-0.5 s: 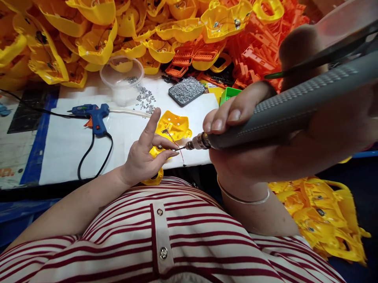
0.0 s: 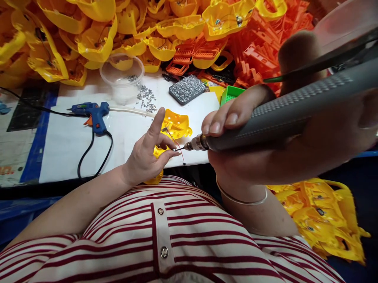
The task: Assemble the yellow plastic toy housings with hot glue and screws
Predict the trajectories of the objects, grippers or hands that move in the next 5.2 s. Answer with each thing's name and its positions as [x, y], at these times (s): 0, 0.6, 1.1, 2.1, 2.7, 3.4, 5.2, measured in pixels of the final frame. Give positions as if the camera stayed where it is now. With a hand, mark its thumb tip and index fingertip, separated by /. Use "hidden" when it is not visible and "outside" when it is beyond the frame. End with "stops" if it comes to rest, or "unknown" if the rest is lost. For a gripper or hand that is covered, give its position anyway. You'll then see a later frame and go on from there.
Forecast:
yellow plastic toy housing with loop handle: [168, 140] [168, 140] [168, 140] [176, 143] [176, 143] [177, 144] [178, 140]
grey electric screwdriver: [286, 114] [284, 119] [285, 117] [248, 107] [244, 106] [246, 104] hidden
left hand: [179, 151]/[170, 104] [176, 147]/[177, 105] [184, 151]/[176, 105] [175, 156]/[172, 141] [178, 156]/[173, 142] [178, 156]/[173, 142] [182, 148]/[165, 140]

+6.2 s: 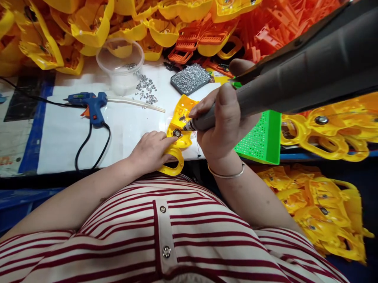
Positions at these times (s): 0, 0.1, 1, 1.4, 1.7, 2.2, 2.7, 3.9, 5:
grey electric screwdriver: [272, 89] [267, 87] [268, 109] [266, 111] [267, 107] [262, 87] [256, 85] [330, 117] [351, 137]
left hand: [171, 155]/[175, 140] [172, 155]/[177, 140] [180, 142]/[180, 136] [177, 142]/[173, 144] [179, 143]/[172, 140] [178, 157]/[178, 139] [177, 156]/[179, 139] [182, 121]/[193, 111] [187, 113]/[182, 118]
right hand: [223, 89]/[227, 58] [213, 94]/[227, 55] unknown

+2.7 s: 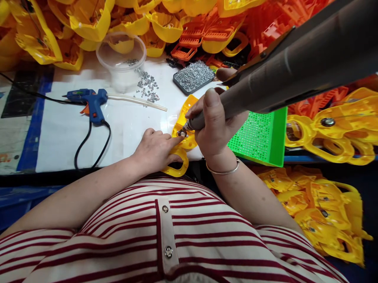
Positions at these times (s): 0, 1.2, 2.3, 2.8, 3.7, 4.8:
grey electric screwdriver: [266, 85] [346, 121] [365, 142] outside stops
left hand: [178, 156]/[181, 138] [185, 120]/[196, 110] [189, 112]/[185, 118] [183, 108]/[180, 113] [198, 129]/[189, 128] [187, 107]/[182, 116]
right hand: [206, 94]/[207, 66] [363, 94]/[332, 42] [361, 112]/[375, 90] [238, 146]/[234, 130] [205, 112]/[198, 113] [201, 114]/[198, 119]

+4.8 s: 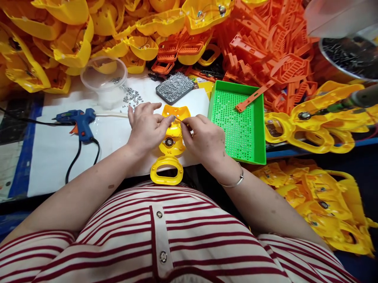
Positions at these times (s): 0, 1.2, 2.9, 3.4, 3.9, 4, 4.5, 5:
grey electric screwdriver: [361, 98] [361, 98] [361, 98] [337, 90] [317, 83] [323, 92] [319, 102] [314, 101]

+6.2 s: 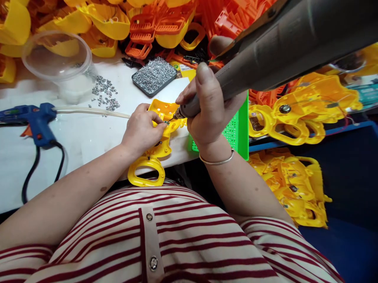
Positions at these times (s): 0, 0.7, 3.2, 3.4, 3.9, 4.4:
yellow plastic toy housing with loop handle: [159, 141] [159, 141] [158, 139] [158, 137] [152, 139] [131, 141]
left hand: [162, 125]/[161, 125] [162, 125]/[160, 125] [154, 159]/[142, 125] [154, 161]/[142, 124] [134, 158]/[126, 126] [121, 160]/[110, 130]
right hand: [198, 69]/[194, 33] [189, 63]/[198, 32] unknown

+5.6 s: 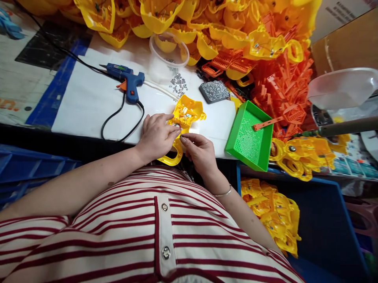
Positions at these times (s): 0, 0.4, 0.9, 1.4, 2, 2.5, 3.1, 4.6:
left hand: [177, 131]/[180, 131] [176, 128]/[177, 128] [182, 124]/[180, 131] [173, 118]/[177, 127] [174, 122]/[174, 125] [172, 130]/[172, 130] [174, 146]/[172, 118] [174, 148]/[171, 116]
right hand: [179, 137]/[181, 138] [178, 134]/[176, 132] [180, 134]/[175, 135] [172, 136]/[174, 143] [174, 124]/[176, 128] [176, 124]/[179, 129] [180, 132]/[177, 133] [178, 137]/[176, 137]

